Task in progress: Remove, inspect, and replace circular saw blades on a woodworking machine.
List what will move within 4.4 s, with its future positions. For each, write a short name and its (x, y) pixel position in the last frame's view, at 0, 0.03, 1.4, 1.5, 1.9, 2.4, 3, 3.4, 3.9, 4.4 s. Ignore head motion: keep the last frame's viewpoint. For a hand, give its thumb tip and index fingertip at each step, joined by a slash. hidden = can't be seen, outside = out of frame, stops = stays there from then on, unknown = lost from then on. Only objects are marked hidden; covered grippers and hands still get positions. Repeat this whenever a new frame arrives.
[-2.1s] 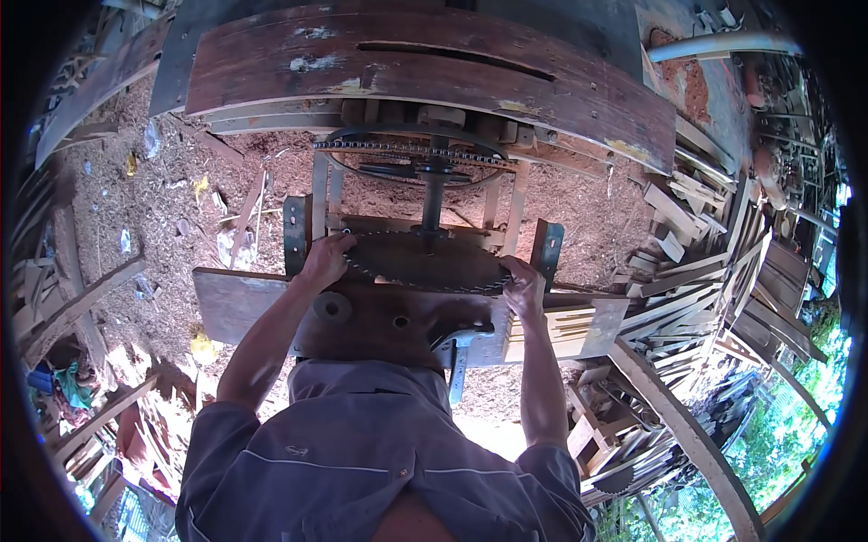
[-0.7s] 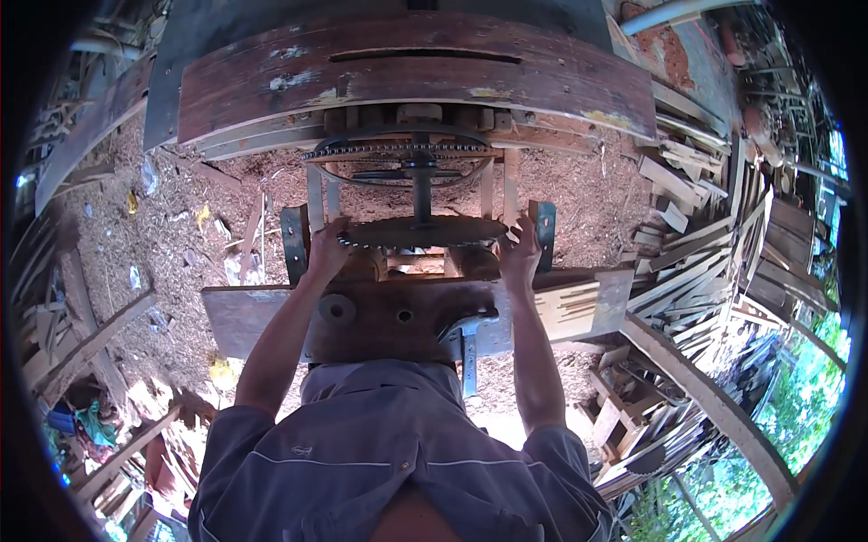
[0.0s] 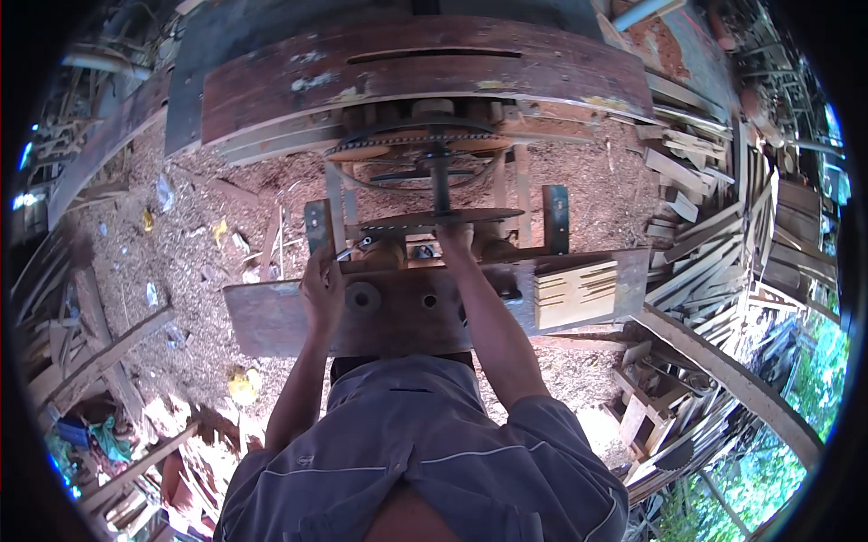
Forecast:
round metal flange washer: (362, 298) (362, 298) (363, 289) (359, 290) (383, 293) (413, 285) (419, 279) (415, 236) (432, 223) (440, 227)
left hand: (334, 264)/(325, 248) (332, 266)/(323, 251) (361, 309)/(360, 265) (360, 307)/(360, 263) (364, 301)/(368, 281) (385, 292)/(388, 283) (356, 281)/(363, 275) (336, 269)/(346, 259) (335, 271)/(343, 259) (342, 274)/(350, 262)
right hand: (433, 219)/(442, 219) (433, 218)/(444, 219) (399, 316)/(401, 313) (384, 314)/(387, 309) (401, 301)/(395, 288) (435, 292)/(428, 276) (449, 281)/(430, 253) (455, 237)/(439, 231) (469, 213)/(443, 209) (459, 222)/(449, 215)

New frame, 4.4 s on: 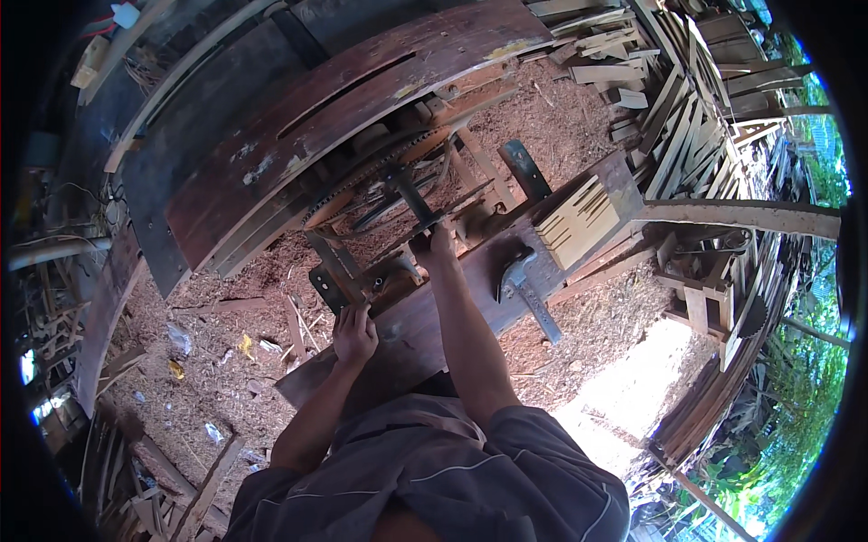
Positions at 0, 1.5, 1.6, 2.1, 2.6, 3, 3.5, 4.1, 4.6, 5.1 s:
left hand: (366, 318)/(367, 305) (449, 250)/(448, 248) (445, 248)/(445, 247) (443, 241)/(439, 244) (439, 242)/(439, 242) (436, 236)/(438, 237) (422, 238)/(427, 236) (425, 238)/(428, 235) (425, 252)/(430, 245) (420, 265)/(425, 268)
right hand: (439, 220)/(427, 220) (432, 241)/(450, 232) (425, 237)/(445, 235) (451, 252)/(452, 252) (444, 253)/(448, 256) (447, 252)/(451, 257) (440, 252)/(444, 257) (442, 253)/(446, 258) (445, 254)/(448, 259) (441, 255)/(447, 248)

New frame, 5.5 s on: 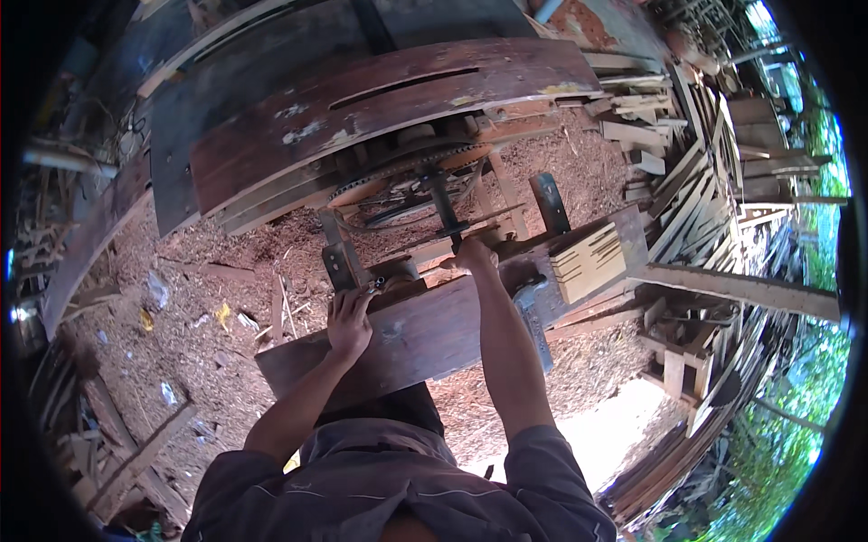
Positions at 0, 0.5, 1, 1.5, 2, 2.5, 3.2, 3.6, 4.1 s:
metal arbor nut: (458, 248) (469, 248) (457, 247) (446, 247) (445, 245) (442, 245) (466, 246) (462, 243) (483, 238)
left hand: (360, 312)/(369, 293) (369, 307)/(369, 283) (360, 307)/(361, 288) (356, 311)/(356, 291) (351, 312)/(349, 296) (352, 315)/(349, 296) (366, 309)/(364, 292) (364, 310)/(361, 294) (391, 279)/(374, 253)
right hand: (444, 270)/(467, 249) (455, 267)/(475, 248) (451, 275)/(463, 258) (442, 265)/(455, 247) (444, 274)/(457, 252) (447, 268)/(460, 250) (450, 260)/(456, 244) (455, 247)/(464, 239) (448, 242)/(461, 234)

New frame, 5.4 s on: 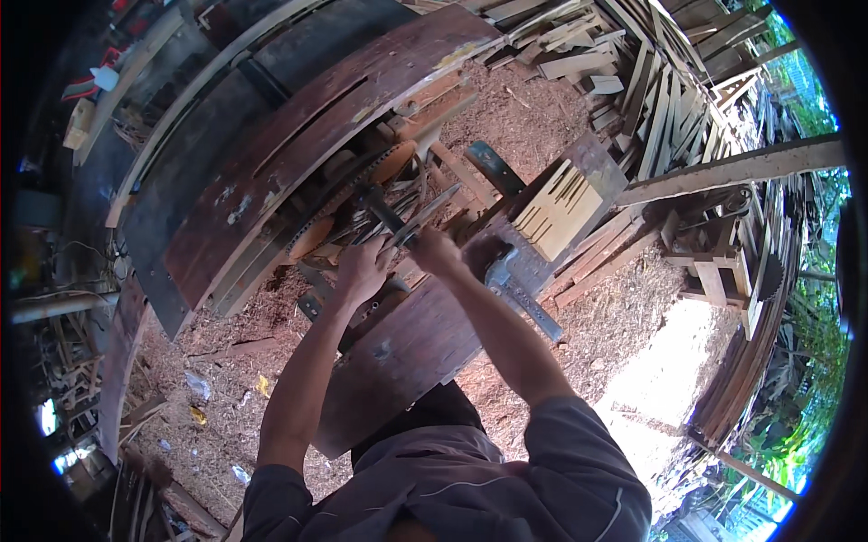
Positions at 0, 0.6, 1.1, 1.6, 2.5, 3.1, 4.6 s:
circular saw blade: (408, 230) (352, 265) (374, 258) (384, 241) (390, 230) stops
claw hammer: (523, 298) (483, 302) (413, 366) (388, 341) (387, 286) (374, 287) (380, 277)
left hand: (390, 246)/(385, 242) (390, 244)/(387, 246) (365, 273)/(361, 277) (354, 286)/(347, 288) (355, 302)/(349, 299) (362, 295)/(354, 297) (354, 295)/(351, 297)
right hand: (410, 249)/(424, 235) (492, 300)/(505, 301) (435, 350)/(425, 343) (405, 334)/(408, 325) (412, 284)/(415, 287) (401, 289)/(405, 293) (398, 290)/(405, 289)

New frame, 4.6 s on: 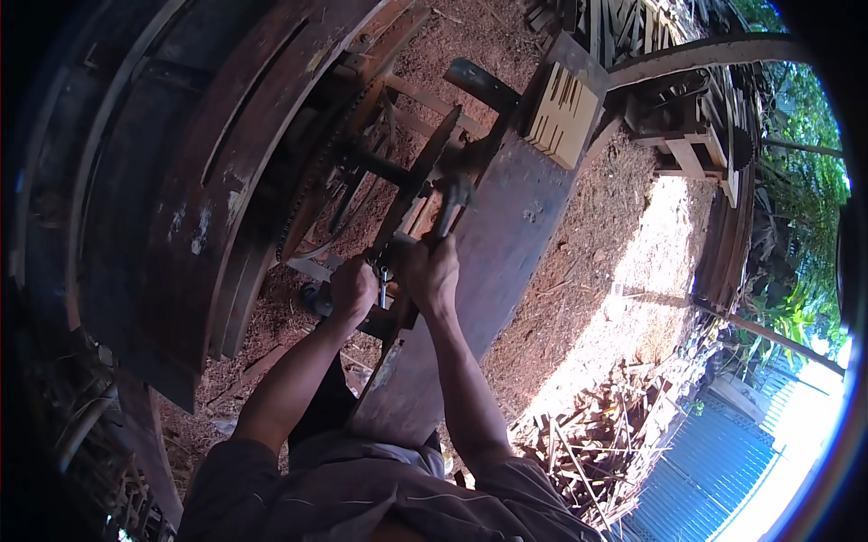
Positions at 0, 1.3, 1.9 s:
claw hammer: (437, 241) (417, 250) (404, 285)
right hand: (429, 247)/(435, 243) (414, 254)/(418, 250) (393, 286)/(400, 283)

